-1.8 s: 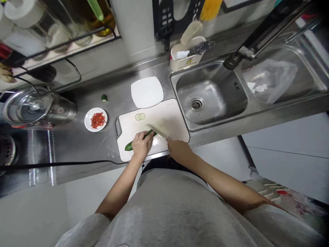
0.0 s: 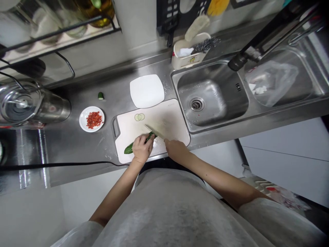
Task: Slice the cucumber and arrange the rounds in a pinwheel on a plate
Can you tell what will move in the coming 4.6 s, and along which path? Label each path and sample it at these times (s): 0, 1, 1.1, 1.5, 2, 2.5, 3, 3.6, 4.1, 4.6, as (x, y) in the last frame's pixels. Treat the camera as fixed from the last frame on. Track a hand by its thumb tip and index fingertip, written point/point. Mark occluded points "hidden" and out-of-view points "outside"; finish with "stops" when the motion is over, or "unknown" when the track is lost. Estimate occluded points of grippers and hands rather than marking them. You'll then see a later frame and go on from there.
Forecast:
kitchen knife with black handle: (160, 136) (160, 136) (161, 136) (159, 135) (166, 127) (171, 129) (175, 133) (182, 130) (180, 128) (175, 133)
thin cucumber slice: hidden hidden hidden hidden hidden (162, 125) (164, 131) (144, 116) stops
left hand: (152, 140)/(154, 136) (152, 141)/(155, 135) (152, 141)/(155, 136) (152, 141)/(155, 135) (150, 138)/(151, 133) (150, 130)/(149, 124) (161, 128)/(163, 128) (140, 116)/(142, 115) (137, 120)/(138, 119) (151, 140)/(154, 136)
right hand: (169, 146)/(167, 145) (169, 145)/(167, 144) (168, 145)/(167, 144) (167, 143)/(165, 143) (174, 137)/(174, 131) (178, 139)/(176, 127) (181, 140)/(178, 130) (190, 139)/(189, 129) (188, 137)/(187, 133) (181, 139)/(180, 138)

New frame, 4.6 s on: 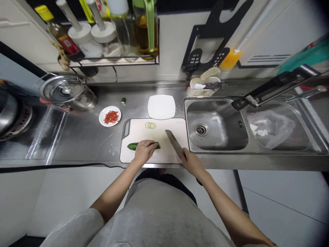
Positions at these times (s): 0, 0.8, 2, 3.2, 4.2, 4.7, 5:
kitchen knife with black handle: (177, 146) (166, 150) (164, 150) stops
right hand: (181, 153)/(180, 153) (172, 160)/(171, 160) (170, 162)/(169, 160) (170, 159)/(167, 157) stops

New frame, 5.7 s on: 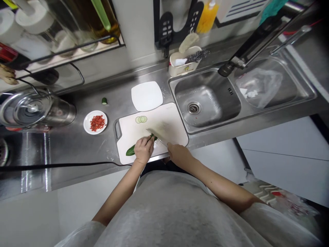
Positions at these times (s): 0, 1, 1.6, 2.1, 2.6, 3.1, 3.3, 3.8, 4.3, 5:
kitchen knife with black handle: (162, 140) (161, 138) (160, 138) (160, 138) (161, 139) (169, 136) (170, 136) (172, 137) (176, 141) (182, 134)
pale cucumber slice: hidden hidden hidden hidden hidden (161, 133) (161, 133) (162, 132) (162, 125) (170, 115)
left hand: (153, 142)/(154, 138) (153, 142)/(155, 138) (153, 142)/(155, 137) (152, 142)/(155, 137) (152, 141)/(154, 137) (148, 137)/(149, 135) (148, 137)/(146, 131) (162, 142)/(163, 141) (161, 124)/(160, 123) (174, 121)/(173, 118)
right hand: (170, 149)/(169, 149) (169, 149)/(167, 148) (169, 148)/(167, 147) (169, 147)/(166, 147) (168, 147)/(167, 147) (177, 146)/(176, 136) (179, 146)/(177, 135) (181, 146)/(178, 135) (186, 149)/(183, 139) (192, 143)/(189, 133)

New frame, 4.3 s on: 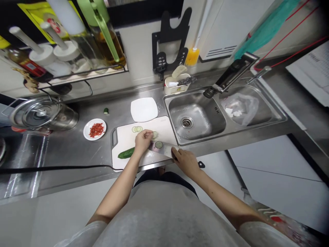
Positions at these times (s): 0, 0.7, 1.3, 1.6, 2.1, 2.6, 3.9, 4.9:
kitchen knife with black handle: (167, 150) (172, 144) (167, 142) (168, 141) (167, 139) (164, 142) (154, 149) (153, 147)
pale cucumber slice: (155, 134) (163, 126) (164, 121) stops
thin cucumber slice: (159, 145) (159, 145) (144, 129) (140, 128) stops
left hand: (154, 133)/(153, 133) (166, 131)/(165, 129) (145, 130)/(146, 130) (139, 128)/(140, 128) (134, 127)/(135, 126) (141, 148)/(144, 145) (143, 150)/(147, 145) (144, 150)/(148, 146)
right hand: (175, 158)/(173, 149) (181, 152)/(179, 143) (177, 148)/(174, 141) (178, 148)/(175, 141) (176, 145)/(174, 142) (167, 147)/(167, 149) (159, 156)/(160, 157) (159, 157)/(158, 157)

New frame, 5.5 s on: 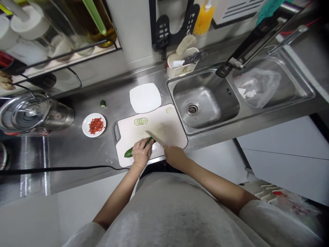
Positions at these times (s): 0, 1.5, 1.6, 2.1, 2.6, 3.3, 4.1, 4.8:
kitchen knife with black handle: (159, 141) (160, 142) (160, 141) (169, 136) (172, 137) (174, 136) (170, 134) (162, 143)
thin cucumber slice: hidden hidden hidden (161, 133) (159, 134) (146, 120) stops
left hand: (150, 145)/(154, 140) (150, 145)/(153, 140) (150, 144)/(153, 139) (146, 140)/(148, 136) (159, 135)/(159, 132) (143, 119)/(144, 119) (147, 141)/(151, 137) (150, 143)/(152, 140)
right hand: (167, 151)/(166, 151) (166, 150)/(166, 149) (166, 150)/(166, 149) (177, 142)/(177, 137) (180, 141)/(176, 132) (186, 141)/(183, 133) (176, 141)/(176, 142) (169, 151)/(169, 151)

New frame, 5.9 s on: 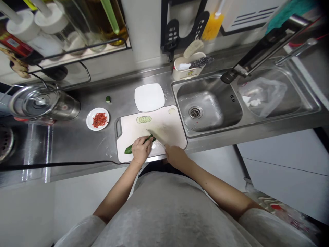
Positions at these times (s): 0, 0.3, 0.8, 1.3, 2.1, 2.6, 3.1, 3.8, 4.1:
kitchen knife with black handle: (161, 141) (161, 140) (160, 140) (160, 140) (160, 141) (161, 142) (168, 139) (172, 138) (173, 138)
thin cucumber slice: hidden hidden hidden hidden hidden hidden (159, 134) (161, 134) (151, 121)
left hand: (151, 142)/(153, 139) (150, 142)/(153, 138) (150, 142)/(153, 138) (150, 142)/(153, 138) (150, 142)/(153, 138) (150, 143)/(153, 138) (146, 138)/(147, 135) (159, 131)/(160, 131) (149, 119)/(150, 119)
right hand: (167, 150)/(167, 150) (167, 150)/(166, 150) (167, 150)/(165, 149) (166, 150)/(165, 149) (166, 150)/(165, 150) (167, 149)/(167, 150) (177, 150)/(176, 139) (181, 149)/(177, 138) (183, 146)/(180, 138)

